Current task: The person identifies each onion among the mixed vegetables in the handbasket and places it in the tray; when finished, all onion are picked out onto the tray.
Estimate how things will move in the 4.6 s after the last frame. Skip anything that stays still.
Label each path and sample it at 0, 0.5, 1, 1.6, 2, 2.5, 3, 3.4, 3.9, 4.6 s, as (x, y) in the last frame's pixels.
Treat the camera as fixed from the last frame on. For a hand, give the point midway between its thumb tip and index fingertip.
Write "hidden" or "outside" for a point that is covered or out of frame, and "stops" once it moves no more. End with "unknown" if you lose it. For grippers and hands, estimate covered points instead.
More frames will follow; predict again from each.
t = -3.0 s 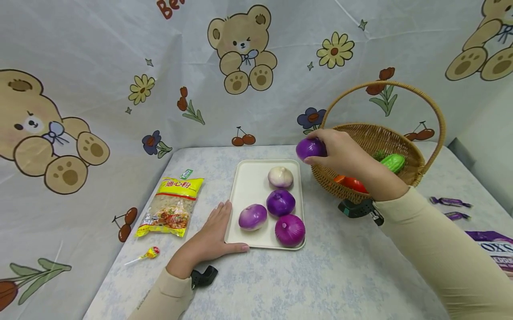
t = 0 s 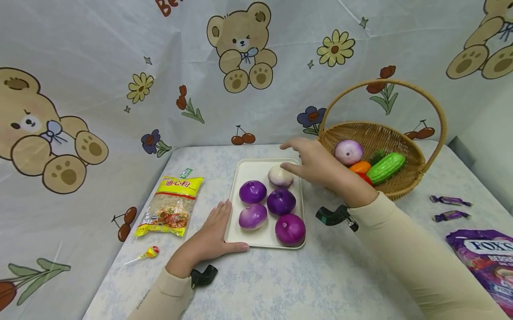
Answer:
pale lilac onion: (349, 152) (349, 152) (349, 152) (349, 153) (347, 152) (347, 152) (345, 151) (349, 147) (339, 143) (278, 154)
right hand: (285, 158) (330, 143) (345, 135) (345, 138) (345, 150) (345, 152) (343, 151) (347, 146) (336, 143) (275, 154)

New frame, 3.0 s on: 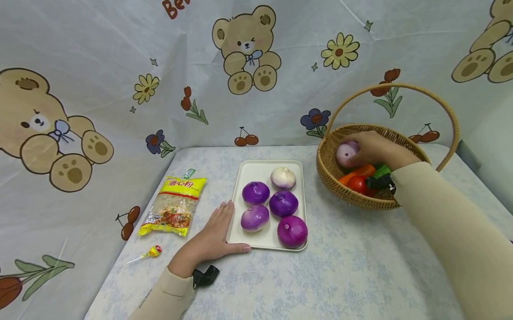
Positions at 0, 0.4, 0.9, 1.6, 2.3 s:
pale lilac onion: (349, 154) (353, 149) (343, 145) (281, 156) (257, 165)
right hand: (346, 153) (351, 149) (339, 146) (279, 156) (255, 163)

